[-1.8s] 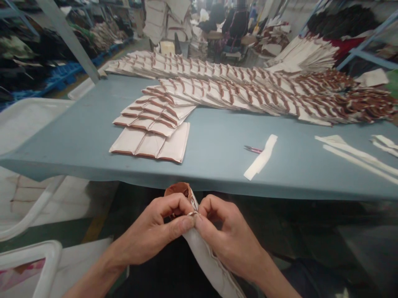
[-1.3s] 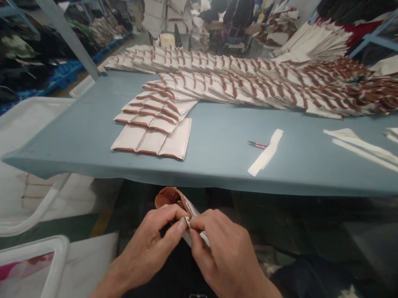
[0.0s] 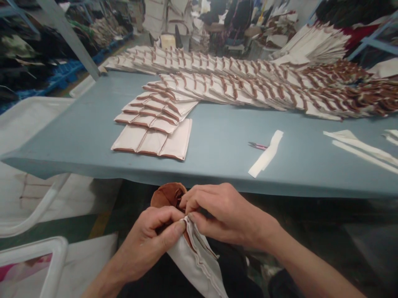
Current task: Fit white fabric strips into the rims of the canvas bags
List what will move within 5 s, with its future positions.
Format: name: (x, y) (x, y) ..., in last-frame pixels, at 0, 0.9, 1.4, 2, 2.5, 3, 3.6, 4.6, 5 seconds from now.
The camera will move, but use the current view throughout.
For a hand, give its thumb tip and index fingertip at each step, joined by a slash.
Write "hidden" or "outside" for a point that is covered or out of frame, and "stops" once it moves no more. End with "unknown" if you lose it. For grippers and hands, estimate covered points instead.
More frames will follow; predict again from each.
cream canvas bag with brown lining: (192, 252) (188, 229) (180, 227) (189, 200) (232, 200) (250, 198) (241, 207) (234, 210) (232, 210)
left hand: (184, 222)/(183, 243) (185, 205)/(181, 222) (180, 207)/(179, 230) (202, 199)/(197, 215) (234, 187)/(229, 204) (249, 178)/(250, 176) (246, 177)/(247, 174) (247, 177)/(253, 165) (247, 177)/(252, 165)
right hand: (193, 212)/(190, 221) (187, 203)/(190, 203) (190, 215)/(192, 222) (207, 206)/(205, 207) (260, 174)/(263, 169) (263, 167)/(259, 172) (275, 158)/(269, 168) (261, 160)/(260, 165) (277, 149)/(279, 147)

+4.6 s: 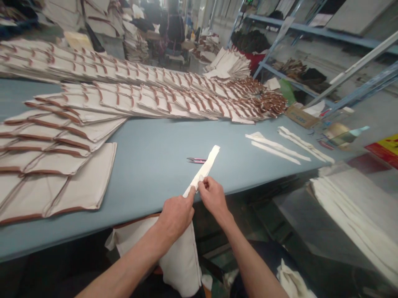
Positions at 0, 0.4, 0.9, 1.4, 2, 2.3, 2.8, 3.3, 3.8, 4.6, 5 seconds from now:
cream canvas bag with brown lining: (173, 258) (171, 257) (177, 241) (181, 238) (157, 270) outside outside outside outside outside outside
white fabric strip: (206, 168) (208, 165) (222, 145) (241, 114) (175, 173) (154, 210) (94, 271) (69, 287) (111, 270) (114, 288) outside
left hand: (185, 206)/(192, 188) (186, 205)/(191, 187) (184, 205)/(191, 188) (186, 204)/(192, 188) (184, 212)/(186, 191) (116, 232)/(148, 207) outside/(111, 288) outside outside outside outside
right hand: (198, 181)/(199, 185) (211, 165)/(213, 162) (233, 128)/(233, 129) (245, 99)/(245, 101) (179, 153)/(179, 163) (159, 203)/(164, 200) (149, 240)/(150, 242) outside (95, 274)/(105, 291) outside outside

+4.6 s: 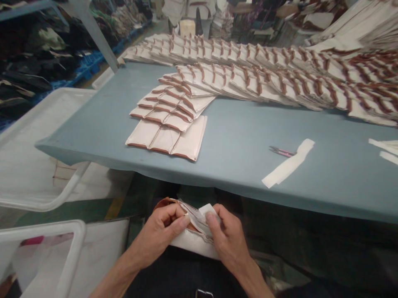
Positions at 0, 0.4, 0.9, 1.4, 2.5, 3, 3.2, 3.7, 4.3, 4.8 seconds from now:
cream canvas bag with brown lining: (190, 234) (198, 231) (199, 226) (201, 223) (210, 240) (218, 237) (216, 237) (214, 223) (211, 198) (232, 225)
white fabric strip: (207, 213) (224, 235) (223, 235) (215, 220) (225, 195) (229, 193) (224, 194) (221, 193) (230, 177) (242, 170)
left hand: (192, 217)/(182, 232) (204, 209)/(205, 236) (206, 206)/(204, 232) (209, 206)/(204, 227) (215, 209)/(213, 206) (228, 200)/(227, 201) (225, 200)/(223, 209) (207, 191)/(207, 201) (212, 171)/(211, 177) (238, 179)/(238, 181)
right hand: (208, 213)/(207, 227) (221, 227)/(227, 244) (224, 228)/(232, 252) (218, 214)/(219, 227) (234, 188)/(226, 195) (238, 180)/(223, 197) (233, 185)/(219, 191) (235, 186)/(228, 200) (243, 168)/(244, 193) (260, 157)/(248, 185)

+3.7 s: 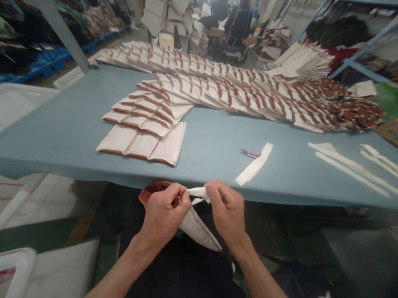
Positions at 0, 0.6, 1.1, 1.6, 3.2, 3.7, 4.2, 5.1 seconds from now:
cream canvas bag with brown lining: (192, 223) (189, 200) (207, 222) (212, 223) (196, 194) (198, 196) (178, 213) (163, 232)
white fabric strip: (198, 194) (205, 179) (215, 171) (213, 174) (265, 200) (238, 179) (203, 191) (175, 220)
left hand: (184, 194)/(185, 203) (190, 174)/(189, 180) (211, 179)/(214, 182) (216, 174)/(215, 189) (193, 141)/(193, 146) (198, 147)/(194, 158) (170, 169)/(173, 196) (162, 217)/(162, 233)
right hand: (209, 185)/(204, 200) (215, 169)/(217, 192) (228, 159)/(221, 184) (228, 165)/(227, 186) (274, 187)/(270, 216) (244, 163)/(241, 188) (209, 183)/(209, 204) (176, 215)/(182, 229)

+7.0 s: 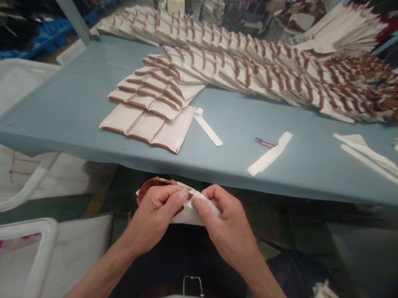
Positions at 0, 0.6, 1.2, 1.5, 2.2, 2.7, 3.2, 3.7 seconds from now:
cream canvas bag with brown lining: (183, 214) (182, 210) (177, 195) (175, 197) (182, 214) (190, 244) (162, 262) (163, 246)
white fabric strip: (200, 202) (198, 198) (196, 200) (195, 201) (189, 217) (187, 219) (182, 252) (183, 266)
left hand: (187, 192)/(186, 214) (185, 189)/(183, 209) (187, 202)/(195, 206) (184, 204)/(195, 210) (185, 204)/(188, 212) (178, 202)/(180, 214) (159, 223)/(167, 238) (158, 230)/(176, 239)
right hand: (195, 199)/(202, 212) (195, 194)/(201, 206) (190, 199)/(198, 209) (190, 199)/(198, 210) (188, 198)/(190, 210) (197, 193)/(202, 207) (158, 238)/(171, 217) (169, 247)/(195, 235)

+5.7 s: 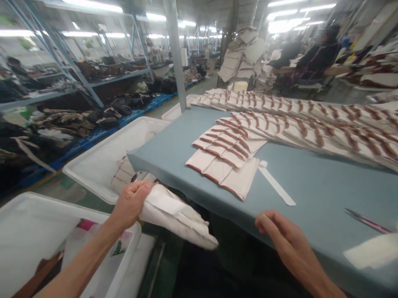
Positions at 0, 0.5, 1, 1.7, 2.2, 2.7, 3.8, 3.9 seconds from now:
cream canvas bag with brown lining: (174, 217) (116, 153) (141, 141) hidden hidden hidden hidden hidden
cream canvas bag with brown lining: (223, 172) (223, 172) (223, 172) (217, 164) (209, 203) (280, 238) (294, 293) (284, 288)
left hand: (159, 185)/(152, 199) (93, 117)/(90, 121) (175, 151)/(172, 156) (211, 151)/(211, 157) (192, 161)/(194, 159) (231, 230)/(220, 231) (282, 271)/(280, 279) (275, 261)/(270, 277)
right hand: (262, 215)/(260, 229) (240, 214)/(247, 232) (248, 198)/(252, 208) (249, 178)/(248, 190) (240, 236)/(253, 199) (365, 264)/(339, 260) outside outside

